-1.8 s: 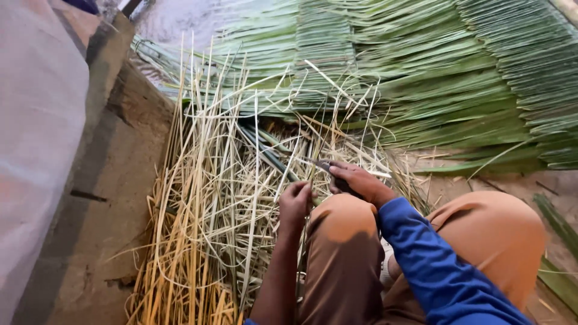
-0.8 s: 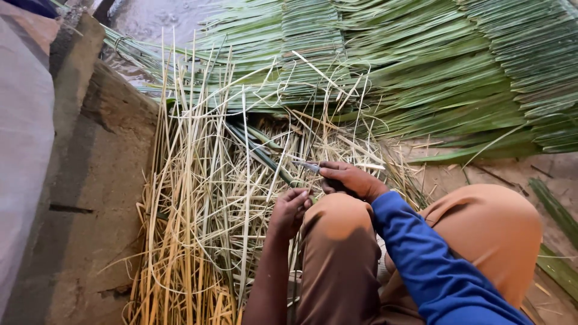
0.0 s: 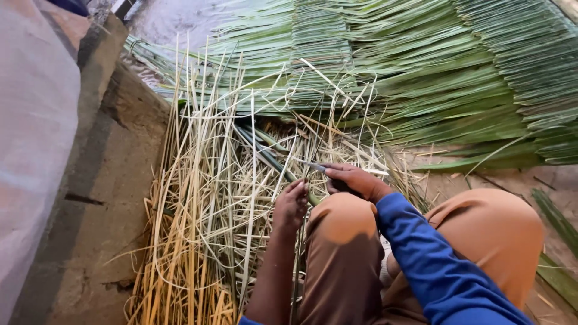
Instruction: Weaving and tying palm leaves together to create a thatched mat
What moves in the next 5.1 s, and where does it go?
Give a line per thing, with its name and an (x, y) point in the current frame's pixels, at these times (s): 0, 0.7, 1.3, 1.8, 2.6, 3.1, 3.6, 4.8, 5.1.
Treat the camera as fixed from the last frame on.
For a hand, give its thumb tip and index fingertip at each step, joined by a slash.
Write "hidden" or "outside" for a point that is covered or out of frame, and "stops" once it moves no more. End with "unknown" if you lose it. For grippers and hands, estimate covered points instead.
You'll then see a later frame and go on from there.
long thin palm strip: (305, 182) (319, 178) (315, 179) (311, 201) (317, 176) (314, 191) (305, 211) (315, 192) (308, 209)
left hand: (301, 183)/(303, 179) (319, 176)/(316, 173) (316, 181)/(314, 176) (314, 204)/(309, 198) (320, 177)/(316, 172) (315, 193)/(311, 186) (308, 216)/(305, 210) (317, 195)/(314, 190) (309, 215)/(307, 210)

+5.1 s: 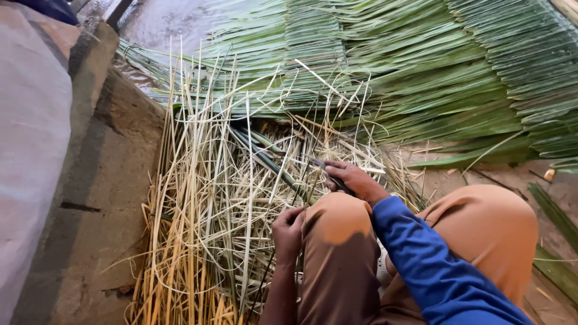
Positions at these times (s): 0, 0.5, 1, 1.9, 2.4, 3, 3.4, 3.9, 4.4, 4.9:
long thin palm strip: (304, 209) (312, 180) (309, 197) (312, 175) (312, 180) (298, 190) (313, 174) (308, 194) (296, 193) (312, 170)
left hand: (305, 214)/(303, 209) (312, 180)/(312, 178) (310, 199)/(309, 195) (313, 174)/(313, 172) (312, 182)/(314, 182) (300, 193)/(303, 196) (313, 176)/(315, 176) (309, 196)/(310, 195) (299, 196)/(302, 199) (306, 166)/(312, 168)

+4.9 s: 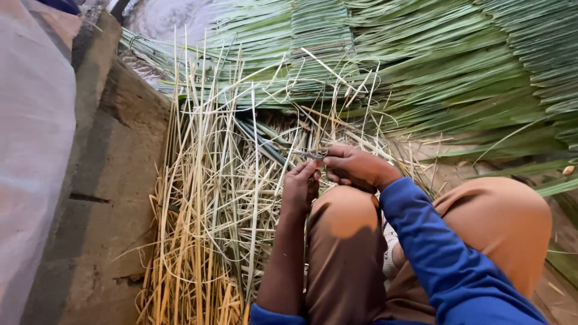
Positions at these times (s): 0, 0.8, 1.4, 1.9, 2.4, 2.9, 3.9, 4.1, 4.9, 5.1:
small knife with dark handle: (325, 159) (326, 159) (326, 156) (326, 158) (327, 158) (332, 156) (329, 157) (331, 156) (374, 148) (376, 122)
long thin palm strip: (316, 165) (317, 181) (299, 201) (318, 165) (313, 179) (302, 194) (314, 187) (313, 189) (311, 172) (317, 163)
left hand: (310, 161)/(317, 164) (313, 180)/(319, 181) (303, 204)/(307, 205) (318, 166)/(320, 168) (314, 183)/(317, 184) (306, 196)/(308, 198) (314, 189)/(315, 189) (314, 194)/(315, 194) (314, 156)/(314, 151) (320, 146)/(321, 141)
right hand: (326, 162)/(317, 156) (327, 160)/(327, 165) (328, 157)/(318, 152) (330, 160)/(319, 151) (331, 159)/(320, 151) (334, 157)/(327, 152) (332, 159)/(330, 157) (334, 158)/(332, 154) (379, 152)/(379, 150) (379, 123)/(384, 132)

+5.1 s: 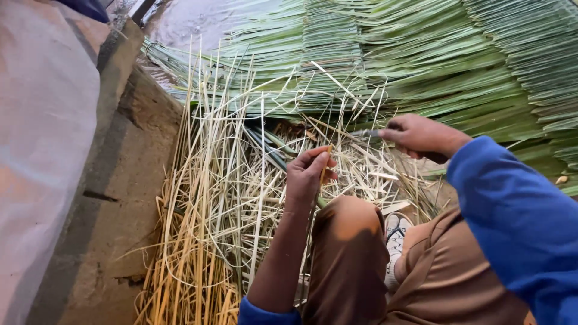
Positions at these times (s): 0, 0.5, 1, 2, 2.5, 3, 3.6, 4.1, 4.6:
small knife with dark handle: (381, 135) (368, 156) (353, 171) (397, 126) (378, 152) (357, 178) (358, 177) (430, 133) (362, 183)
long thin palm strip: (322, 172) (336, 168) (335, 183) (347, 184) (324, 206) (334, 192) (337, 191) (337, 191) (343, 190)
left hand: (326, 155)/(327, 150) (337, 166)/(339, 162) (340, 181)/(340, 172) (347, 184)/(348, 179) (329, 187)/(339, 186) (336, 185)/(337, 180) (339, 186)/(338, 183) (334, 191)/(339, 183) (344, 184)/(342, 186)
right hand: (385, 135)/(389, 144) (364, 166)/(367, 156) (356, 181)/(354, 166) (391, 128)/(401, 143) (376, 152)/(381, 160) (354, 184)/(362, 182) (358, 181)/(361, 183) (422, 137)/(422, 148) (361, 190)/(370, 194)

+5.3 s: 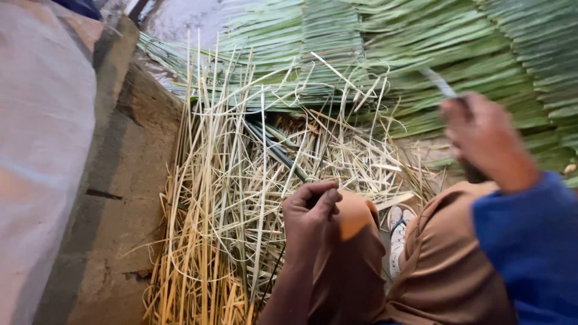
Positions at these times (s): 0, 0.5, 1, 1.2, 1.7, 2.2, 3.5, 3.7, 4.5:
small knife with dark handle: (457, 103) (356, 182) (357, 190) (354, 194) (362, 187) (367, 174) (361, 176) (361, 175) (372, 151)
long thin palm strip: (334, 193) (338, 184) (341, 192) (348, 197) (349, 204) (349, 201) (339, 196) stops
left hand: (340, 189)/(337, 184) (337, 187)/(330, 166) (340, 206)/(348, 196) (352, 206)/(351, 203) (349, 209)/(347, 197) (349, 206)/(347, 194) (343, 203)/(340, 189) stops
right hand: (437, 125)/(435, 123) (367, 186)/(345, 175) (362, 195)/(345, 181) (358, 200)/(344, 195) (364, 191)/(357, 195) (368, 181)/(360, 185) (364, 178)/(349, 172) (362, 175)/(347, 165) (374, 158)/(363, 157)

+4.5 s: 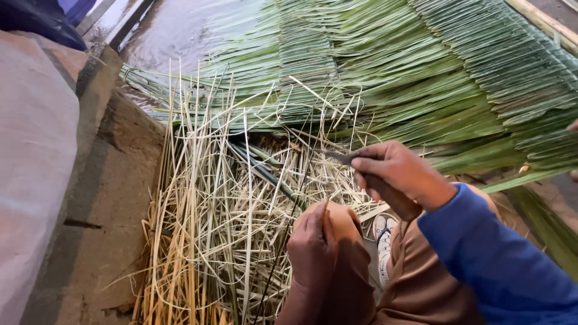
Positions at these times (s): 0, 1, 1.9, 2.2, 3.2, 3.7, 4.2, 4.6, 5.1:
small knife with dark handle: (354, 162) (334, 203) (339, 197) (337, 194) (346, 167) (379, 173) (364, 189) (344, 161) (324, 148)
long thin palm strip: (325, 207) (325, 210) (322, 206) (323, 207) (327, 212) (293, 217) (281, 203) (303, 198) (318, 184)
left hand: (327, 217)/(324, 203) (318, 211)/(329, 216) (324, 214)/(329, 205) (324, 215)/(331, 209) (328, 222)/(337, 218) (295, 194)/(304, 190) (280, 177)/(280, 162) (302, 174)/(301, 155) (319, 172)/(318, 160)
right hand: (356, 168)/(346, 168) (338, 208)/(331, 213) (344, 199)/(328, 192) (342, 196)/(330, 193) (352, 164)/(345, 166) (380, 184)/(380, 169) (363, 190)/(374, 204) (343, 165)/(353, 177) (325, 155)/(344, 155)

